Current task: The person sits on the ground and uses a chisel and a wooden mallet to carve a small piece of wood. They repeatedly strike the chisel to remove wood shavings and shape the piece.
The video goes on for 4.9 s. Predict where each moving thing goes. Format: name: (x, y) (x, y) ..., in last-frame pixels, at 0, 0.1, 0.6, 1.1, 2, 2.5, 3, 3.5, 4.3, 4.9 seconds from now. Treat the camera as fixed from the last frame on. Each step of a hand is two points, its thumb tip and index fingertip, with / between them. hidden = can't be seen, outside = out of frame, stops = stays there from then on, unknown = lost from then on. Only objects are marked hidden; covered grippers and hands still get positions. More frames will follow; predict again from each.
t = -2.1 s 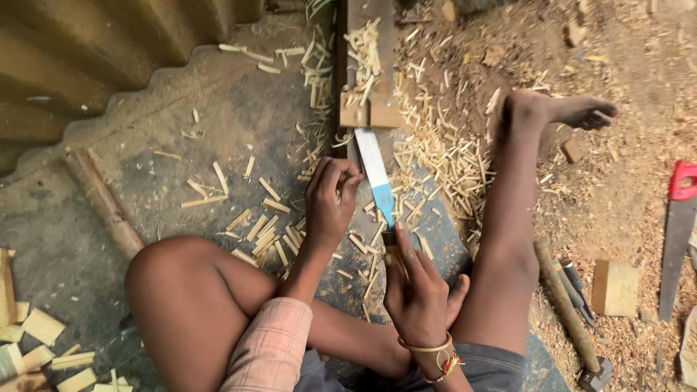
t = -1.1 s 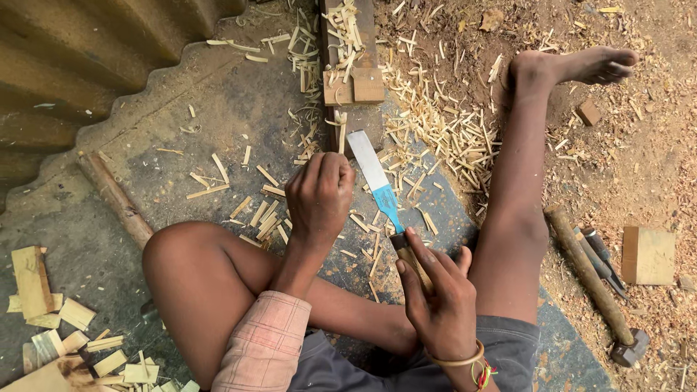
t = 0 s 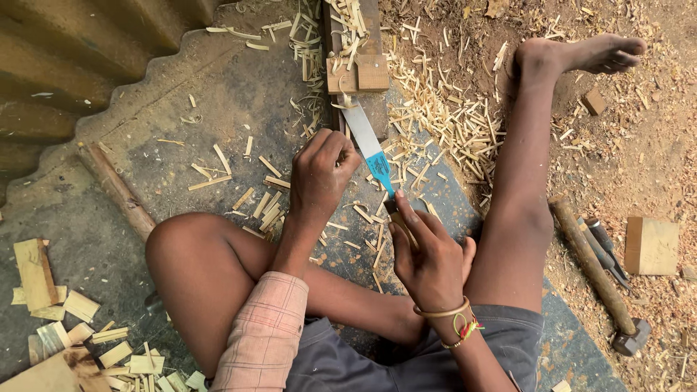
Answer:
blue and steel chisel with wooden handle: (382, 176) (380, 172) (410, 181) (398, 198) (391, 184) (376, 170) (416, 192) (419, 189) (561, 174) (577, 185)
thin wooden stick: (347, 126) (348, 126) (350, 127) (350, 115) (348, 104) (349, 126) (384, 145) (528, 326) (476, 163) hidden
left hand: (349, 148)/(343, 151) (350, 148)/(342, 152) (348, 148)/(343, 153) (352, 141)/(349, 143) (351, 140)/(337, 145) (346, 141)/(336, 142) (363, 167)/(364, 161) (493, 306)/(489, 284) (462, 176)/(459, 172) (418, 219)/(416, 212)
right hand: (394, 230)/(401, 195) (391, 225)/(398, 190) (416, 230)/(427, 195) (413, 252)/(421, 218) (404, 240)/(409, 204) (388, 217)/(396, 182) (421, 238)/(434, 204) (425, 249)/(440, 206) (545, 214)/(548, 193) (566, 218)/(554, 203)

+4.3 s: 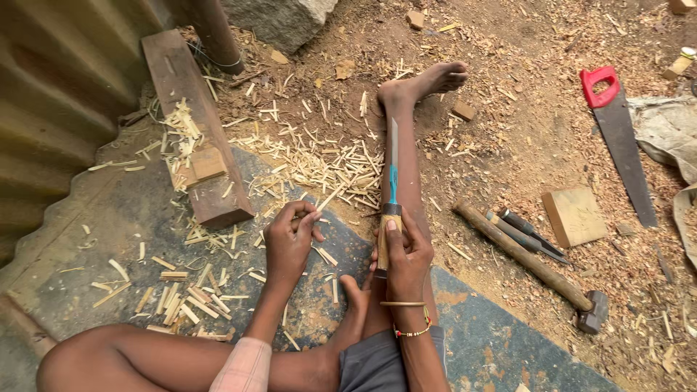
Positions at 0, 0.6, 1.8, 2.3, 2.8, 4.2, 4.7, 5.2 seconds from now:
blue and steel chisel with wooden handle: (393, 187) (403, 192) (361, 217) (354, 211) (353, 207) (332, 204) (235, 259) (153, 217)
thin wooden stick: (327, 201) hidden hidden (196, 252) (199, 267) (205, 257) hidden hidden
left hand: (318, 216)/(317, 213) (302, 264)/(300, 259) (166, 289)/(167, 284) (198, 264)/(195, 249) (201, 274)/(192, 266) (212, 268)/(203, 255) (182, 232)/(181, 216) (194, 218)/(194, 210)
right hand: (390, 225)/(397, 205) (403, 223)/(399, 212) (367, 252)/(371, 232) (360, 248)/(372, 227) (358, 247)/(368, 225) (343, 246)/(351, 217) (289, 356)/(281, 278) (177, 256)/(174, 213)

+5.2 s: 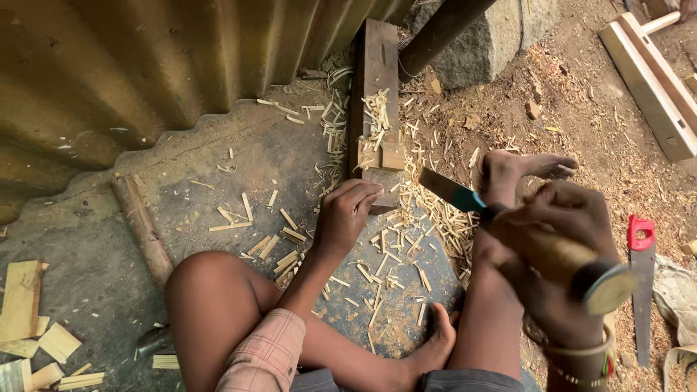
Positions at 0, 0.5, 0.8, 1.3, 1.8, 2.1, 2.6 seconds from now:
blue and steel chisel with wooden handle: (473, 203) (455, 198) (422, 177) (412, 171) stops
right hand: (486, 245)/(519, 212) (524, 178)/(518, 185) (466, 154)/(474, 163) (454, 142)/(464, 148) (447, 137)/(460, 147) (450, 136)/(460, 142) (440, 147)/(457, 156)

